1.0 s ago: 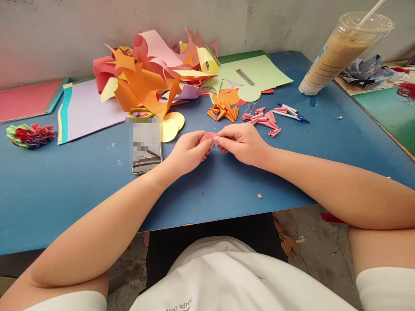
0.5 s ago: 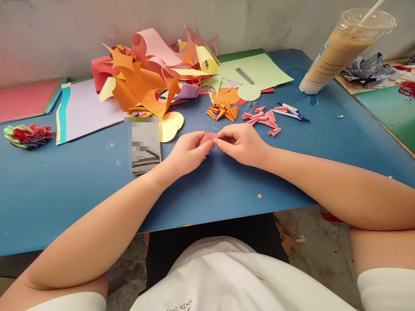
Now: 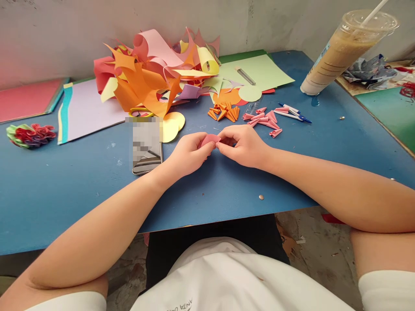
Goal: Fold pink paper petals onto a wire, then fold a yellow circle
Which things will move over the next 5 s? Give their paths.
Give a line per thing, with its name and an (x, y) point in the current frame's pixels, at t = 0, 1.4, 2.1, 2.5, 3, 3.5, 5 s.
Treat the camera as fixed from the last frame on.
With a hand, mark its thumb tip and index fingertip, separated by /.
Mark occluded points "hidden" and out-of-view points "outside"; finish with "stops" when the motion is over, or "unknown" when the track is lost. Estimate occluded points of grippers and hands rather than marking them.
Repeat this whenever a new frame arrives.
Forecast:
pink paper petal: (209, 140) (209, 138) (209, 139) (207, 140) (202, 134) (199, 130) (207, 139)
left hand: (216, 143)/(216, 149) (217, 144)/(208, 151) (219, 141)/(200, 153) (219, 142)/(201, 153) (212, 136)/(207, 142) (211, 132)/(206, 133) (219, 137)/(213, 147)
right hand: (219, 146)/(217, 149) (213, 143)/(216, 148) (216, 140)/(220, 145) (214, 140)/(217, 144) (213, 128)/(225, 136) (231, 132)/(231, 136) (226, 125)/(231, 124)

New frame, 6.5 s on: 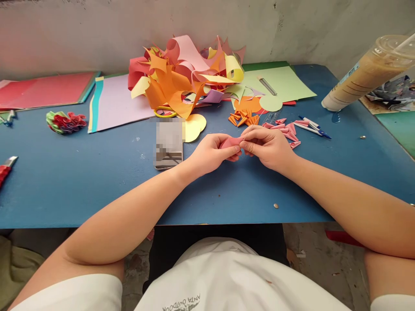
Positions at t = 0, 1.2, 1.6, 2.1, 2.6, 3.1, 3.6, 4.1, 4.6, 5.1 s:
pink paper petal: (231, 143) (236, 147) (234, 145) (233, 145) (233, 145) (234, 146) (232, 148) (231, 151) stops
smartphone: (169, 143) (169, 143) (169, 143) (169, 143) (169, 143) (169, 143) (169, 143) (173, 143) (179, 143) (180, 144)
left hand: (244, 147)/(242, 149) (245, 151)/(233, 161) (241, 149)/(232, 158) (241, 149)/(228, 158) (241, 148)/(229, 158) (240, 150)/(227, 160) (197, 142)/(187, 123) (179, 148)/(172, 116) (183, 152)/(175, 117) (190, 125)/(181, 114)
right hand: (236, 147)/(238, 147) (239, 152)/(249, 151) (238, 146)/(240, 148) (239, 143)/(239, 146) (237, 144)/(240, 146) (240, 146)/(242, 149) (242, 147)/(244, 148) (240, 149)/(242, 150) stops

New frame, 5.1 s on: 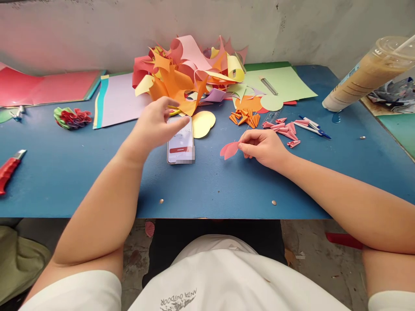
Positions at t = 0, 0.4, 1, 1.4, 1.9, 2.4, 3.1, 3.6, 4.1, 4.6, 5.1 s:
left hand: (191, 123)/(183, 111) (241, 156)/(228, 165) (242, 152)/(235, 158) (242, 155)/(233, 159) (244, 157)/(239, 156) (245, 158)/(238, 159) (243, 156)/(235, 161) (243, 155)/(238, 159) (240, 155)/(228, 162) (240, 153)/(229, 159) (244, 155)/(235, 164)
right hand: (239, 148)/(241, 149) (238, 152)/(239, 153) (234, 147)/(236, 150) (235, 150)/(240, 150) (237, 151)/(238, 152) (234, 151)/(242, 154) (233, 148)/(235, 150) (237, 148)/(240, 153) (235, 150)/(240, 153) (237, 148)/(239, 151) (237, 154)/(248, 155)

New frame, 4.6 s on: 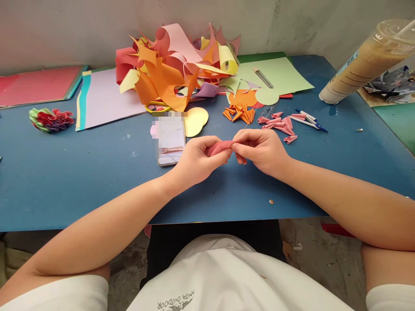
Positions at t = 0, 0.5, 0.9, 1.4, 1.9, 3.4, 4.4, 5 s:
left hand: (234, 153)/(223, 160) (238, 155)/(229, 164) (240, 157)/(229, 163) (239, 155)/(226, 161) (240, 156)/(232, 163) (248, 161)/(238, 167) (240, 153)/(228, 166) (243, 157)/(232, 159)
right hand: (230, 148)/(232, 151) (230, 155)/(242, 155) (229, 153)/(244, 155) (231, 148)/(234, 151) (232, 152)/(241, 154) (232, 160)/(249, 158) (232, 152)/(241, 152) (232, 147)/(243, 151)

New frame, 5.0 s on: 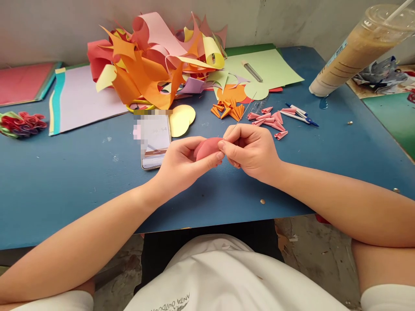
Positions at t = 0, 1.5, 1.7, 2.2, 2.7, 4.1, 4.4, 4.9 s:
thin metal wire: (237, 126) (233, 131) (232, 128) (234, 130) (231, 130) (229, 126) (227, 127) (230, 130)
left hand: (229, 159)/(218, 161) (217, 150)/(219, 149) (219, 150)/(220, 152) (227, 160)/(222, 160) (221, 155)/(221, 159) (225, 156)/(218, 156) (225, 157)/(217, 158) (221, 155)/(216, 155)
right hand: (214, 150)/(229, 152) (212, 151)/(216, 148) (213, 146)/(216, 147) (214, 153)/(226, 154) (214, 151)/(219, 152) (214, 148)/(220, 148) (214, 150)/(222, 149) (215, 151)/(216, 149)

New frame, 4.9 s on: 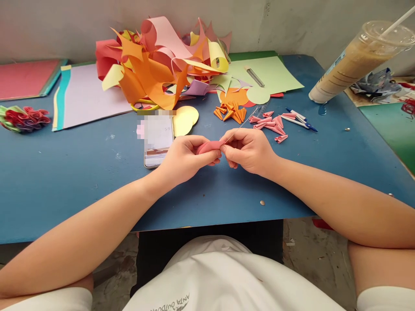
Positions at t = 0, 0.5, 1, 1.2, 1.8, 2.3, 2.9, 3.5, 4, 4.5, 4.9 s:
thin metal wire: (233, 131) (235, 130) (235, 129) (236, 129) (234, 132) (238, 130) (232, 129) (227, 128) (224, 124) (231, 130) (231, 131)
left hand: (223, 155)/(218, 155) (222, 150)/(217, 154) (224, 151)/(214, 154) (225, 155)/(214, 160) (224, 158)/(216, 163) (220, 153)/(212, 157) (222, 156)/(215, 162) (222, 155)/(211, 166) (223, 155)/(204, 165) (223, 159)/(212, 163) (223, 163)/(214, 166)
right hand: (218, 152)/(219, 150) (218, 147)/(219, 149) (217, 147)/(221, 149) (217, 152)/(225, 153) (218, 156)/(230, 155) (219, 149)/(217, 151) (221, 154)/(221, 154) (216, 160)/(223, 157) (218, 151)/(216, 153) (219, 155)/(218, 156) (217, 159)/(222, 158)

